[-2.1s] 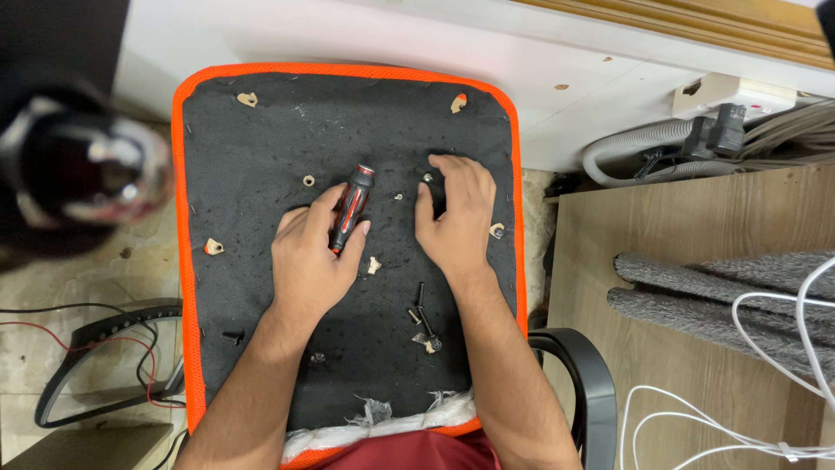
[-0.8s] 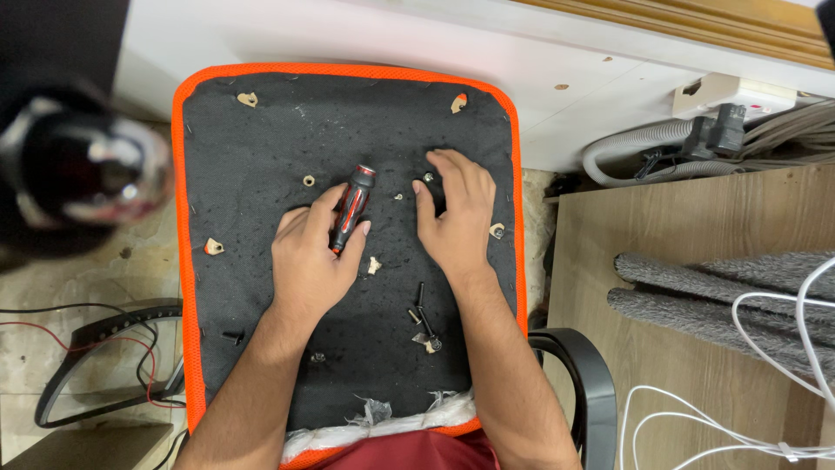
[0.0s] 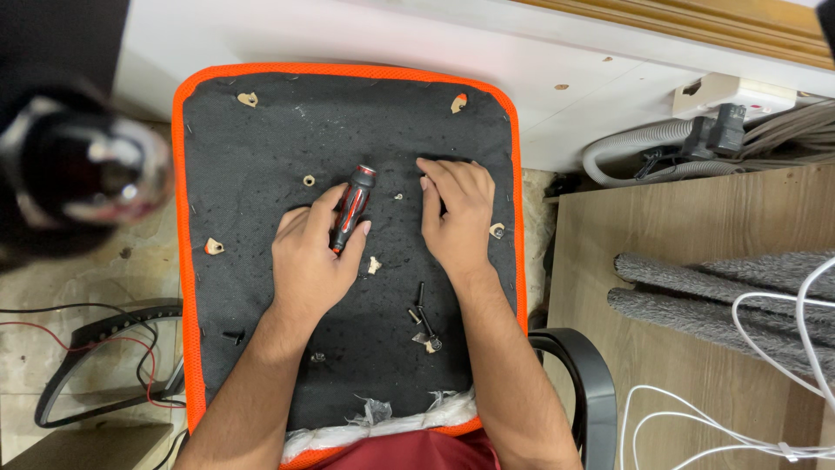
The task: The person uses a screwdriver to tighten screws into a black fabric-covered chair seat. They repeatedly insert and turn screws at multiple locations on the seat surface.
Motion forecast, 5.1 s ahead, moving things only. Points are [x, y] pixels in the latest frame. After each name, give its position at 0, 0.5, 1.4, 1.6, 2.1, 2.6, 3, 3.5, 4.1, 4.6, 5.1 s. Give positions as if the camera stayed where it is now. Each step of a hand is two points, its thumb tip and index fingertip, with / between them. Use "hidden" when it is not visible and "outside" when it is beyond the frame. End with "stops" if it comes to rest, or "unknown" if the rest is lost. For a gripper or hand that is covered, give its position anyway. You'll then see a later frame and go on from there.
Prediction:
long silver bolt: [427, 176] [428, 177] [428, 177] [429, 180] [430, 186] stops
right hand: [427, 182]/[420, 163] [423, 186]/[427, 161] [424, 188]/[425, 163] [424, 179]/[423, 167] [425, 185]/[426, 181] [432, 190]/[437, 187] [425, 188]/[439, 185] [423, 189]/[437, 171] [425, 195]/[444, 160] [427, 190]/[440, 167] [429, 196]/[436, 172]

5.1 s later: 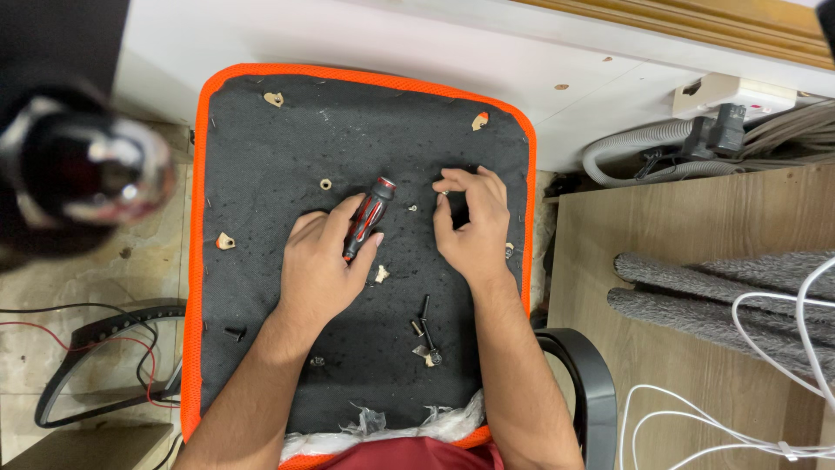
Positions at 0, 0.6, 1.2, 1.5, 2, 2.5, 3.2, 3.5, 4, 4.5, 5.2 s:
right hand: [440, 196]/[448, 172] [438, 195]/[453, 164] [442, 195]/[458, 161] [443, 196]/[462, 158] [442, 198]/[460, 161] [445, 199]/[458, 163] [443, 197]/[456, 163] [443, 195]/[457, 161] [445, 198]/[463, 155] [444, 198]/[475, 144] [444, 195]/[471, 147]

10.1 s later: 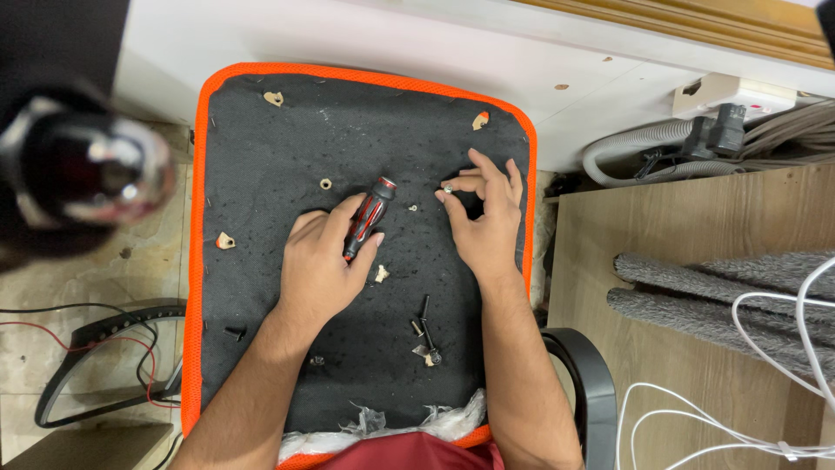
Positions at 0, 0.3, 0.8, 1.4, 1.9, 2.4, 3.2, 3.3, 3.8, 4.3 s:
red and black screwdriver: [365, 225] [365, 225] [349, 217] [345, 215] [356, 218] [360, 221] [519, 210] [517, 207] stops
long silver bolt: [446, 189] [452, 187] [381, 218] [367, 218] [367, 218] hidden hidden hidden hidden hidden
left hand: [378, 235]/[362, 198] [378, 235]/[362, 197] [367, 225]/[347, 189] [356, 229]/[333, 182] [365, 233]/[347, 187] [371, 236]/[352, 197] [411, 259]/[407, 208] stops
right hand: [442, 193]/[468, 153] [449, 190]/[462, 164] [387, 217]/[387, 204] [396, 205]/[412, 205] [397, 206]/[414, 211] [405, 213]/[412, 209] [510, 205]/[510, 196] [506, 204]/[506, 195] [499, 213]/[501, 198] [487, 208]/[500, 197]

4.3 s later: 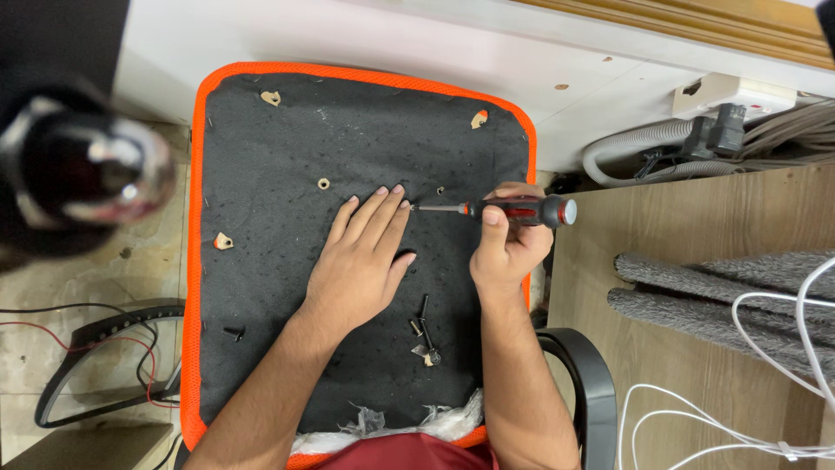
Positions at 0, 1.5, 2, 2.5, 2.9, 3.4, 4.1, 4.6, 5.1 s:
red and black screwdriver: [511, 210] [496, 192] [501, 199] [504, 197] [499, 194] [496, 199] [500, 191] [507, 202] [526, 190]
right hand: [487, 208]/[500, 197] [481, 198]/[515, 163] [442, 201]/[472, 175] [443, 202]/[441, 199] [435, 202]/[438, 190] [433, 205]/[455, 172] [437, 206]/[459, 178] [443, 204]/[466, 168] [466, 189]/[482, 167]

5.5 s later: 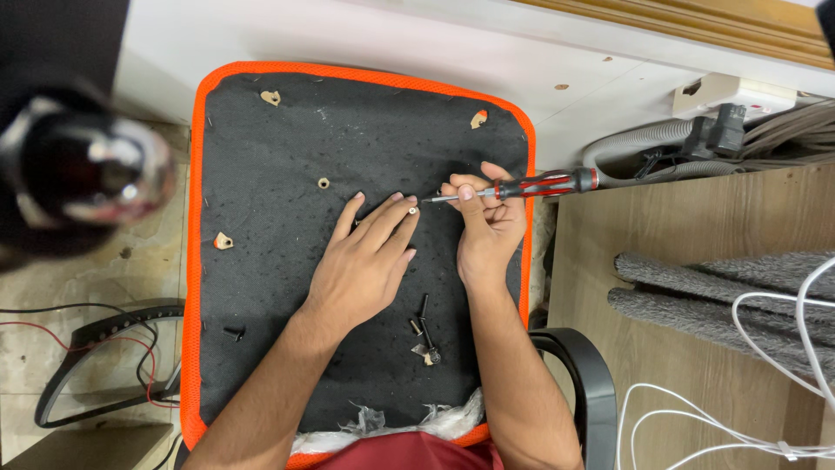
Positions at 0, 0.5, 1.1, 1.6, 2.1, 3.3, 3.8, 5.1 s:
red and black screwdriver: [524, 188] [509, 189] [499, 195] [495, 197] [495, 182] [471, 138] [423, 126] [494, 188]
small silver screw: [412, 210] [400, 204] [380, 217] hidden hidden hidden hidden hidden
left hand: [410, 254]/[412, 213] [404, 251]/[403, 210] [379, 221]/[374, 210] [381, 223]/[383, 214] [381, 222]/[383, 213] [381, 222]/[385, 215] [383, 223]/[386, 216] [387, 229]/[390, 220]
right hand: [466, 186]/[482, 165] [457, 188]/[464, 170] [442, 195]/[450, 181] [437, 195]/[445, 190] [441, 189]/[448, 185] [421, 168]/[437, 173] [400, 177]/[421, 181] [439, 191]/[448, 193]

